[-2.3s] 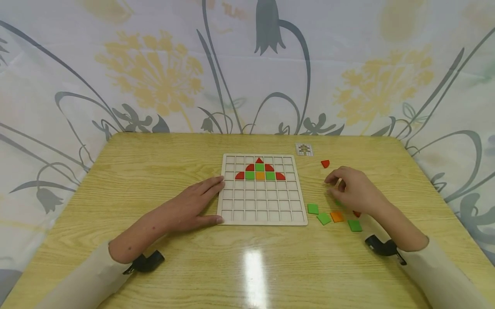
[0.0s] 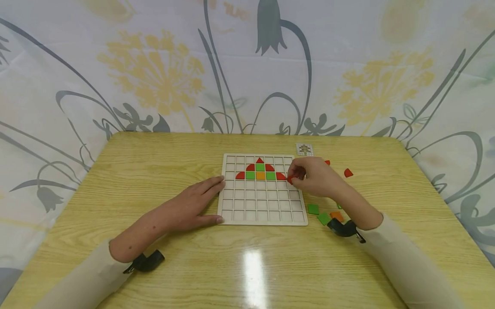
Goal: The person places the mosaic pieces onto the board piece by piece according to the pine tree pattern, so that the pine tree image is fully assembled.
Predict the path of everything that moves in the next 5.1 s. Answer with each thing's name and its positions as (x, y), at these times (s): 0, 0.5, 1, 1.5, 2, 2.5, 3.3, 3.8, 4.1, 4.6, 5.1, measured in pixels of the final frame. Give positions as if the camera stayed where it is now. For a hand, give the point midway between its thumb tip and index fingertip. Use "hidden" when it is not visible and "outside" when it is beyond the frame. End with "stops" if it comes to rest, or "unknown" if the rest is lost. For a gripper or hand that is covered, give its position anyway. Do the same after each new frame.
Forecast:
red quarter-circle mosaic piece: (290, 180) (274, 182) (270, 184) stops
red quarter-circle mosaic piece: (348, 173) (348, 173) (348, 173) (348, 173) hidden hidden (343, 172) (343, 174) (342, 176) (323, 174) (298, 177)
right hand: (293, 180) (278, 182) (274, 183) (277, 183) (309, 174) (340, 166) (344, 173) (343, 177) (342, 176) (325, 176) (301, 176)

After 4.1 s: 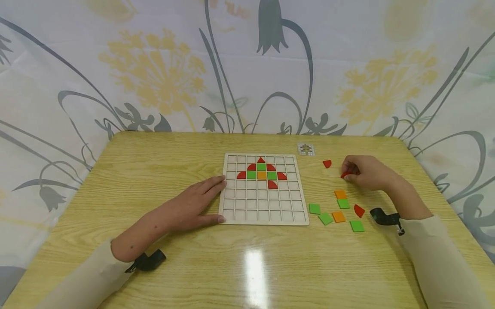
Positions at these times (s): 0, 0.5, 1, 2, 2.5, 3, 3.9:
red quarter-circle mosaic piece: (343, 176) (325, 174) (299, 177) (264, 179) (253, 182) stops
right hand: (343, 176) (326, 175) (302, 176) (267, 177) (255, 180) (253, 183) (266, 181)

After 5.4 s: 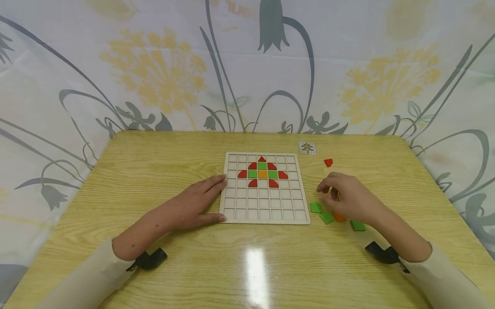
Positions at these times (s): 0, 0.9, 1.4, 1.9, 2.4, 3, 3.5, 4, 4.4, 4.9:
green square mosaic tile: (316, 207) (317, 207) (318, 206) (302, 199) (291, 194) (274, 185) (264, 182) stops
right hand: (319, 197) (315, 208) (317, 208) (304, 199) (294, 191) (274, 183) (265, 178) (263, 179) (263, 180) (269, 182)

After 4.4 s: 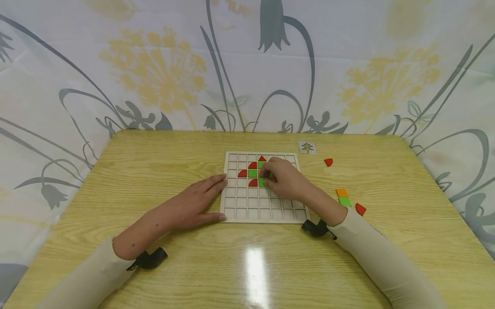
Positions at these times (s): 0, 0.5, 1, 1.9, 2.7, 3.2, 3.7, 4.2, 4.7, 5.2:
red quarter-circle mosaic piece: (360, 209) (360, 209) (360, 209) (360, 209) (360, 209) (360, 205) (363, 205) (363, 201) (362, 196) (341, 191)
right hand: (264, 180) (269, 182) (297, 192) (333, 200) (354, 198) (356, 208) (360, 207) (361, 201) (357, 195) (341, 194)

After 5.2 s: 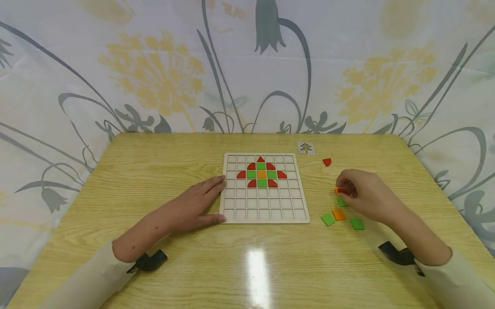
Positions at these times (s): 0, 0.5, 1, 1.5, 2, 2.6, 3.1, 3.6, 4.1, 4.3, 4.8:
red quarter-circle mosaic piece: (340, 191) (319, 189) (298, 191) (287, 191) stops
right hand: (339, 194) (317, 192) (300, 190) (288, 189) (285, 190) (286, 189) (309, 165) (320, 158) (324, 164) (323, 165) (324, 168)

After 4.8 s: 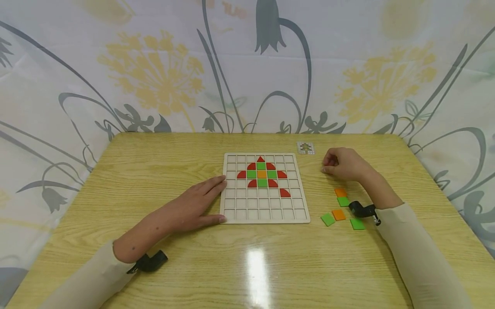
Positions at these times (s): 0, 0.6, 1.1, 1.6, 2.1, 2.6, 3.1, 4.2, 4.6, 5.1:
red quarter-circle mosaic piece: (326, 162) (312, 164) (290, 174) (270, 180) (250, 188) (242, 193) stops
right hand: (324, 168) (311, 167) (292, 174) (273, 179) (254, 186) (245, 190) (243, 191) (245, 191) (253, 191) (288, 186)

